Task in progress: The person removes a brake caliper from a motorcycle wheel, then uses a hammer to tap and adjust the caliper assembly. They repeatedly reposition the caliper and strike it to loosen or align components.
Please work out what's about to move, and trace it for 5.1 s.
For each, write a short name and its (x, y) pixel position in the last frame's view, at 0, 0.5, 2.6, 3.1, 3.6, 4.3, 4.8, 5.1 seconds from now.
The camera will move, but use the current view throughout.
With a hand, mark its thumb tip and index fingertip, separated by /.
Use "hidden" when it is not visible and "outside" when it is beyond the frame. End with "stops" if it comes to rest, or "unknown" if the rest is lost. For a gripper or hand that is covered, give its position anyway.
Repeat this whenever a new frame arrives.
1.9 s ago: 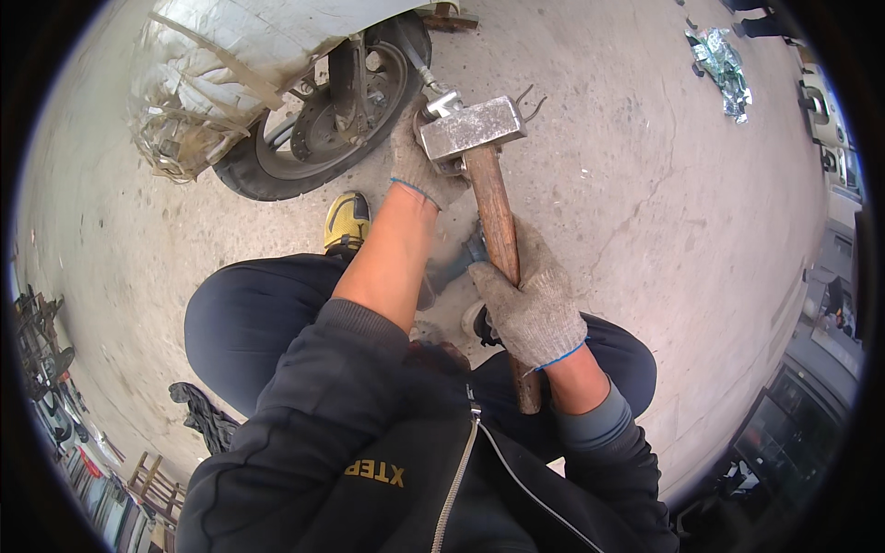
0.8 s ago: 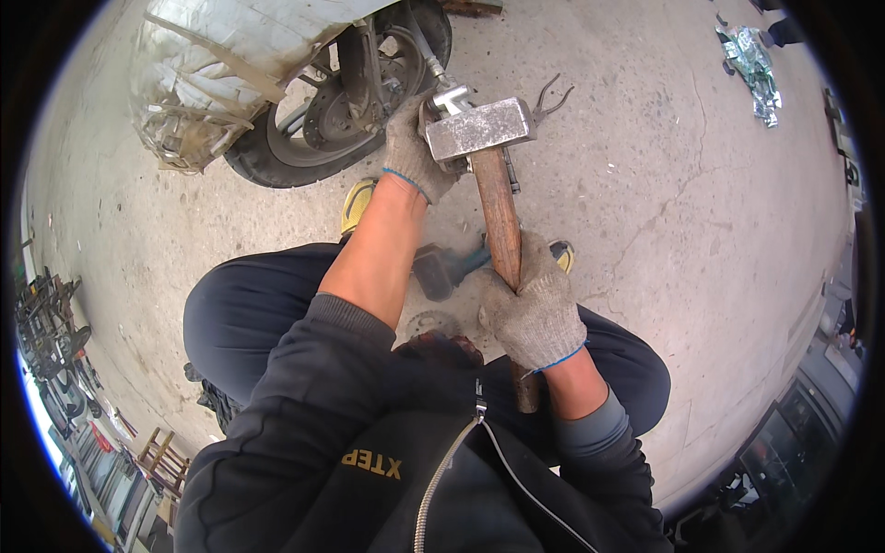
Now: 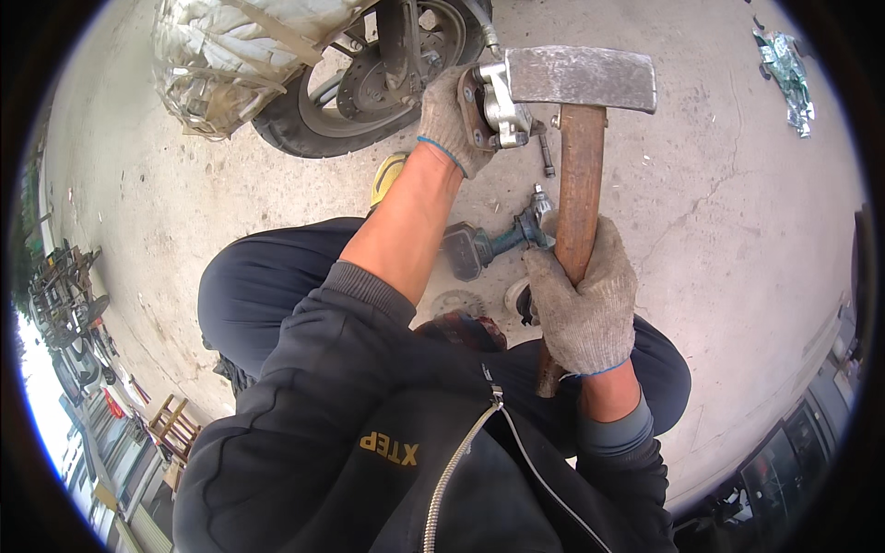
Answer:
wooden-handled hammer: (579, 177) (578, 165) (543, 187) (742, 204) (594, 175) (567, 239) (527, 307) (527, 307)
silver brake caliper: (495, 105) (483, 109) (450, 108) (478, 106) (476, 110) (489, 104) (480, 99) (482, 99)
left hand: (457, 63)/(492, 62) (437, 71)/(499, 62) (419, 68)/(490, 57) (435, 73)/(486, 66) (434, 64)/(485, 59) (442, 43)/(483, 56) (464, 54)/(494, 69) (469, 64)/(498, 77)
right hand: (546, 261)/(566, 226) (542, 251)/(561, 216) (524, 282)/(550, 243) (630, 268)/(635, 226) (545, 282)/(565, 241) (556, 216)/(565, 217) (486, 146)/(530, 82) (487, 130)/(527, 78)

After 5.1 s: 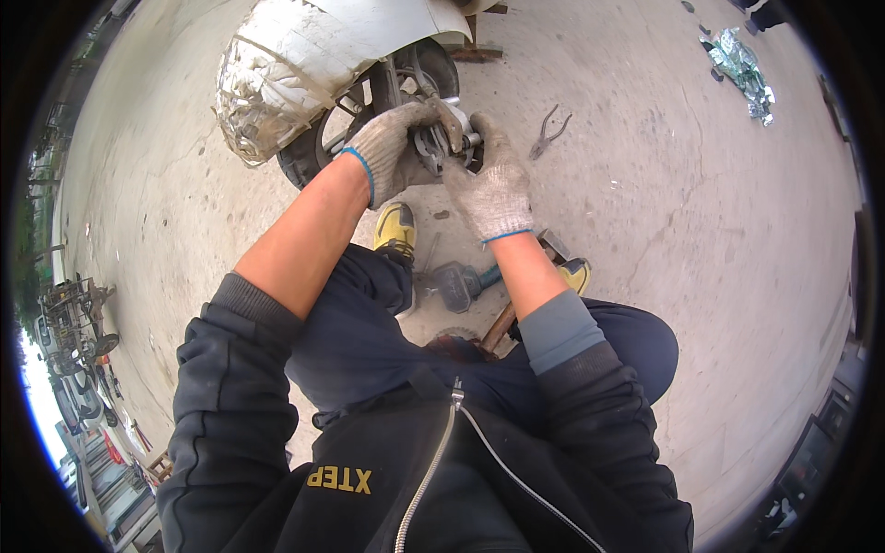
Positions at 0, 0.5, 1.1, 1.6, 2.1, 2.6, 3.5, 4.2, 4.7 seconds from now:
left hand: (433, 110)/(454, 117) (433, 123)/(454, 122) (425, 117)/(454, 116) (420, 116)/(451, 114) (423, 103)/(454, 107) (434, 111)/(456, 113) (427, 114)/(450, 117) (423, 112)/(453, 112) (415, 104)/(451, 106)

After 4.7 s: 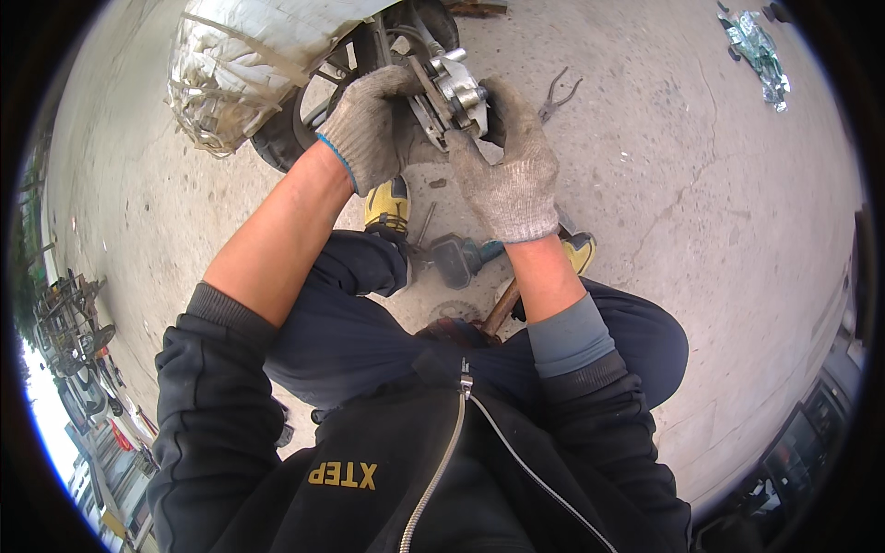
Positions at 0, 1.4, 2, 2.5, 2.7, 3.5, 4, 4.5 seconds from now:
wooden-handled hammer: (512, 293) (616, 186) (486, 185) (431, 210) (568, 162) (459, 187) (501, 161) (626, 116)
silver brake caliper: (451, 100) (446, 109) (444, 94) (429, 120) (438, 118) (426, 100) (442, 126) (437, 121)
left hand: (410, 72)/(454, 72) (401, 94)/(452, 77) (404, 86)/(439, 83) (408, 86)/(445, 80) (403, 90)/(438, 85) (396, 92)/(412, 82) (404, 97)/(440, 84) (397, 88)/(438, 85)
right hand: (456, 135)/(495, 81) (567, 208)/(590, 177) (475, 216)/(485, 197) (450, 239)/(466, 225) (507, 214)/(518, 197) (476, 206)/(494, 199) (477, 196)/(489, 188) (578, 162)/(559, 149)

